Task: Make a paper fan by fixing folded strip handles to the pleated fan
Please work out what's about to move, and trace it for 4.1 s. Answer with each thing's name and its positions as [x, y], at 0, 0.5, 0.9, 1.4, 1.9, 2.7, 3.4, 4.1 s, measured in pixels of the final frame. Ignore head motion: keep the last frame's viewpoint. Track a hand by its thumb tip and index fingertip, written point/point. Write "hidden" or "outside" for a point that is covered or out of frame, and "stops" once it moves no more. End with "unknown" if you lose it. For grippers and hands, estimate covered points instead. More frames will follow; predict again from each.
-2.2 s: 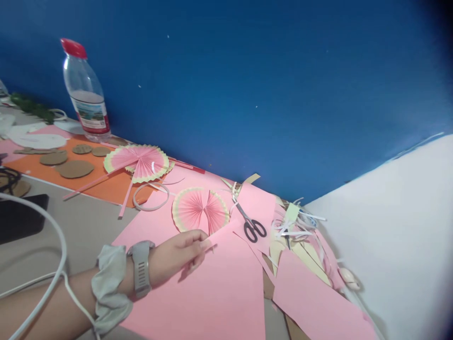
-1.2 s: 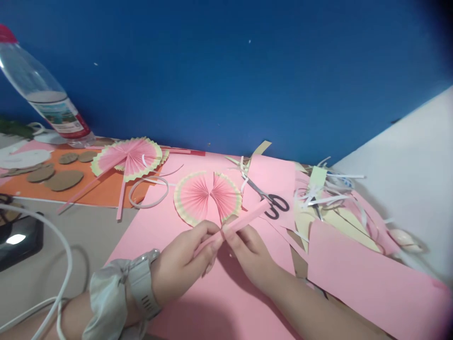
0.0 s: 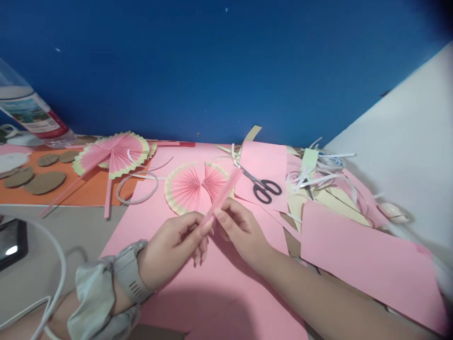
folded pink paper strip: [218, 203] [224, 210] [220, 209] [222, 207] [220, 217] [211, 224] [230, 231] [198, 198]
left hand: [212, 225]/[209, 242] [212, 223]/[209, 242] [214, 226]/[214, 243] [213, 222]/[216, 240] [213, 230]/[214, 241] [213, 229]/[208, 248] [175, 199]/[182, 223] [205, 216]/[196, 226]
right hand: [216, 212]/[216, 224] [212, 213]/[214, 230] [212, 209]/[213, 222] [213, 205]/[211, 215] [246, 187]/[228, 197] [229, 198]/[215, 210] [255, 182]/[250, 206] [202, 228]/[214, 241]

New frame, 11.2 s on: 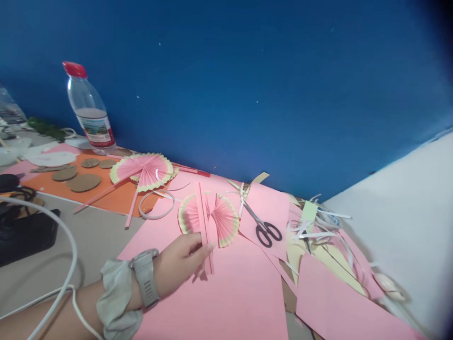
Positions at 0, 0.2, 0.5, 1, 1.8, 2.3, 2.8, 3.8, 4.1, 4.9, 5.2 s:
folded pink paper strip: [206, 230] [205, 231] [207, 238] [202, 246] [204, 251] [203, 253] [207, 250] [206, 231] stops
left hand: [216, 241]/[207, 263] [211, 240]/[201, 267] [216, 249]/[203, 272] [197, 222]/[195, 243] [204, 233]/[194, 253] [203, 239]/[193, 253] [202, 234]/[197, 258] [206, 229]/[204, 253] [205, 227]/[201, 262] [206, 226]/[199, 262] [205, 226]/[200, 259]

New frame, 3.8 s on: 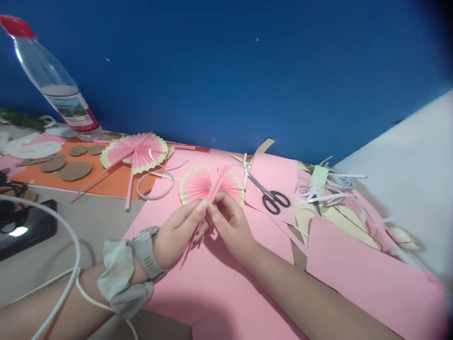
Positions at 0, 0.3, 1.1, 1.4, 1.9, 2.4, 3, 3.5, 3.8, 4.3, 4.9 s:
folded pink paper strip: [207, 205] [208, 204] [208, 202] [207, 202] [209, 199] [217, 198] [216, 196] [216, 198] [218, 197] [223, 201] [204, 217]
left hand: [207, 203]/[208, 227] [205, 201]/[206, 235] [207, 200]/[204, 236] [206, 201]/[204, 233] [207, 200]/[205, 229] [213, 204]/[212, 223] stops
right hand: [206, 204]/[209, 210] [209, 199]/[212, 205] [207, 201]/[206, 206] [203, 205]/[206, 207] [200, 211]/[204, 207] [217, 194]/[218, 212] [215, 192]/[219, 210] [219, 192]/[218, 200] [226, 188]/[221, 192] [250, 169]/[243, 171] [210, 196]/[213, 209]

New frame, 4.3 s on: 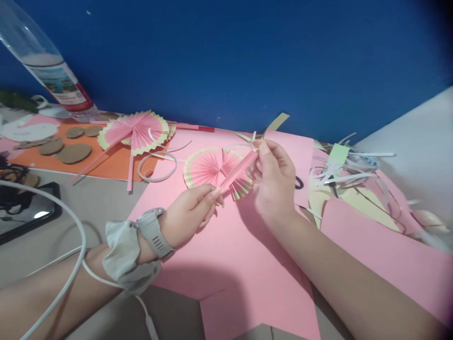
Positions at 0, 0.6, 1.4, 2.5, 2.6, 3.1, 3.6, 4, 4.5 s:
folded pink paper strip: [230, 179] [209, 197] [217, 190] [217, 190] [221, 189] [222, 205] [220, 206] [223, 207] [221, 203]
left hand: [220, 186]/[220, 206] [215, 180]/[218, 203] [218, 185]/[220, 207] [212, 177]/[210, 183] [217, 182]/[212, 188] [222, 191]/[212, 207] [217, 186]/[209, 205] [223, 190]/[211, 206] [220, 188]/[211, 212]
right hand: [262, 142]/[254, 145] [216, 173]/[219, 188] [219, 172]/[227, 187] [209, 191]/[216, 204] [212, 195]/[222, 212] [218, 207]/[220, 223] [219, 204]/[211, 225] [215, 208]/[215, 226] [221, 202]/[215, 228]

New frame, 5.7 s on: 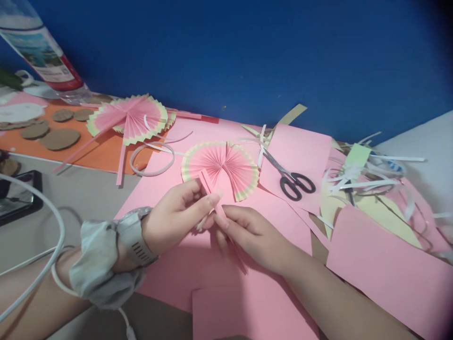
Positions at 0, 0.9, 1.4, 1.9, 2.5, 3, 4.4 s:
folded pink paper strip: [222, 215] [221, 224] [223, 235] [225, 239] [229, 249] [233, 254] [234, 258]
left hand: [222, 192]/[206, 210] [225, 193]/[209, 208] [223, 195]/[207, 213] [224, 199]/[206, 215] [231, 203]/[210, 215] [232, 209]/[211, 217] [235, 209]/[216, 223]
right hand: [216, 214]/[200, 231] [213, 218]/[203, 238] [212, 217]/[213, 238] [210, 219]/[211, 238] [213, 218]/[218, 238] [212, 224]/[214, 237] [228, 209]/[230, 227]

